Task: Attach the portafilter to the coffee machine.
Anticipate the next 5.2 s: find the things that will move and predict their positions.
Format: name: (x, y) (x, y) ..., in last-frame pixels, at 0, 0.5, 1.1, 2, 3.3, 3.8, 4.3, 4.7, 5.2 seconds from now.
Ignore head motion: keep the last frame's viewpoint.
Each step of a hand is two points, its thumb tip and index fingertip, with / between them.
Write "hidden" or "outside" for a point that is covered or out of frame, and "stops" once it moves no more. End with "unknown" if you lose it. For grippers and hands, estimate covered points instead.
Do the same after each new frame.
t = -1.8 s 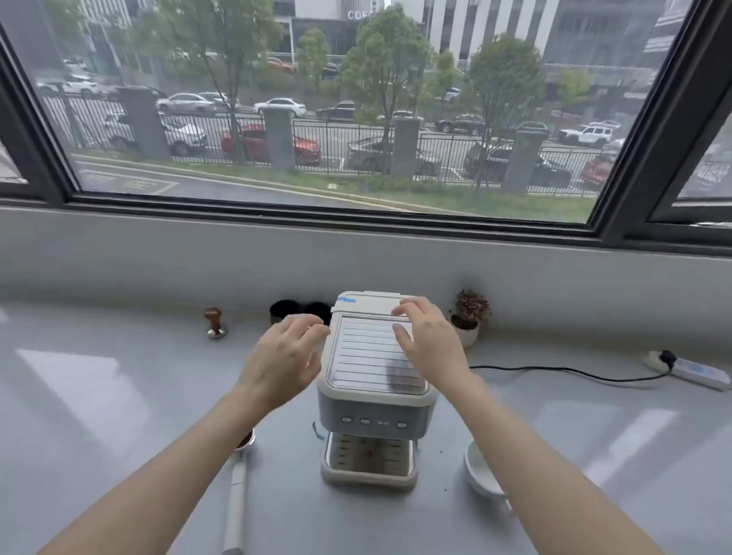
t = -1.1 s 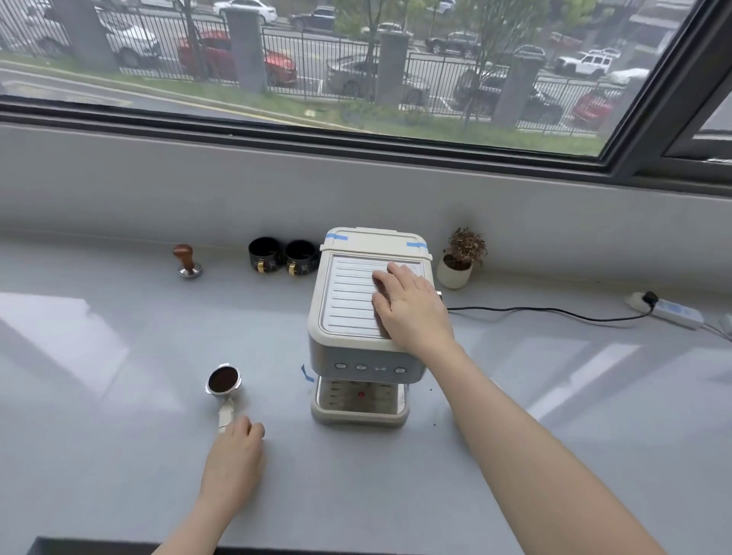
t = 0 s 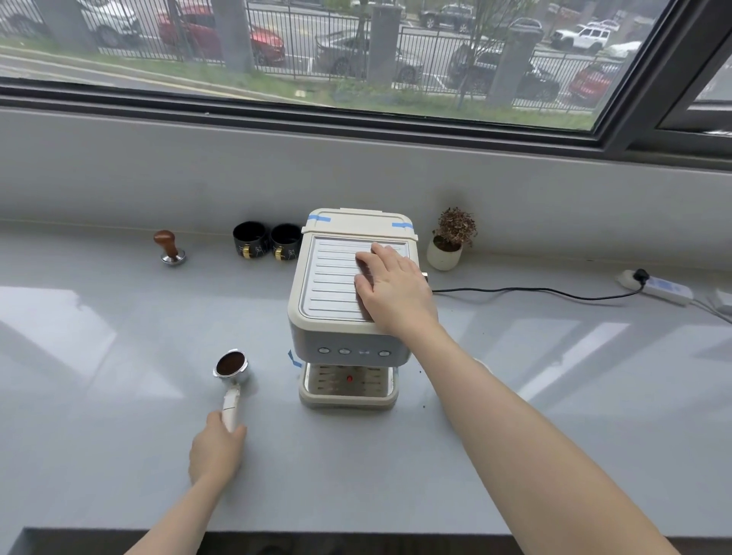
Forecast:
portafilter with cream handle: (231, 396) (288, 392) (302, 375) (299, 367) (296, 366) (297, 368) (296, 366) (316, 374) (327, 379)
left hand: (234, 434)/(227, 432) (275, 430)/(280, 413) (292, 399)/(301, 386) (296, 383)/(312, 366) (292, 383)/(305, 370) (300, 384)/(311, 375) (299, 380)/(312, 368) (315, 392)/(322, 368) (329, 403)/(333, 400)

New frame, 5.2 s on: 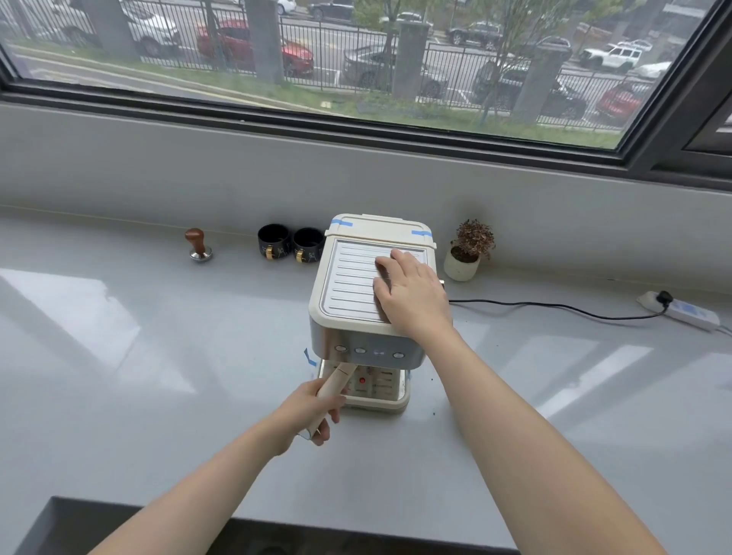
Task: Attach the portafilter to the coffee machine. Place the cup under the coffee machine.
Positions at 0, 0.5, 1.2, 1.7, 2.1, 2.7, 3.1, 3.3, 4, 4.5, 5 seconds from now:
portafilter with cream handle: (339, 378) (351, 381) stops
white cup: hidden (493, 390) (493, 390) (493, 390) (493, 390) (493, 390) (493, 390) (493, 390) (487, 397) (477, 399) (437, 382)
left hand: (340, 400)/(344, 397) (355, 393)/(353, 405) (358, 405)/(351, 413) (356, 404)/(349, 414) (363, 404)/(356, 415) (359, 419)/(355, 423) (352, 423)/(355, 417) stops
right hand: (381, 275)/(380, 257) (371, 279)/(379, 258) (372, 278)/(379, 257) (371, 277)/(379, 256) (373, 278)/(379, 257) (378, 280)/(380, 260) (438, 327)/(422, 303) (480, 364)/(483, 349) (492, 413)/(496, 415) (487, 415)/(488, 412) (454, 395)/(444, 389)

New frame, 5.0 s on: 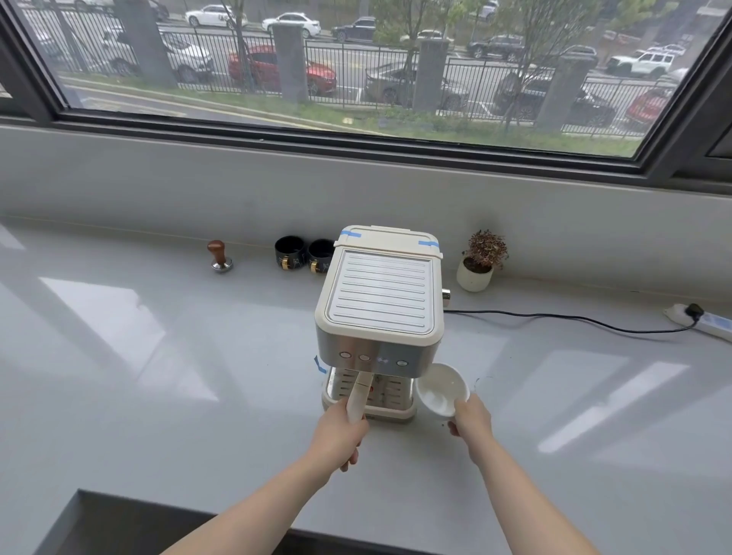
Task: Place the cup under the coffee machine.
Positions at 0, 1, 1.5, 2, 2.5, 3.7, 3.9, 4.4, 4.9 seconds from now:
white cup: (440, 391) (395, 389) (388, 388) (378, 387) stops
left hand: (358, 427)/(359, 425) (357, 426)/(361, 424) (357, 427)/(361, 423) (357, 426)/(361, 423) (357, 426)/(363, 422) (359, 356)/(328, 298) (359, 355)/(326, 295) (364, 354)/(329, 300) (363, 356)/(331, 300)
right hand: (463, 407)/(453, 400) (419, 378)/(427, 402) (408, 377)/(416, 407) (393, 373)/(402, 396) (398, 372)/(398, 400) (384, 367)/(423, 324) (378, 361)/(428, 320) (377, 361)/(425, 320) (391, 379)/(422, 337)

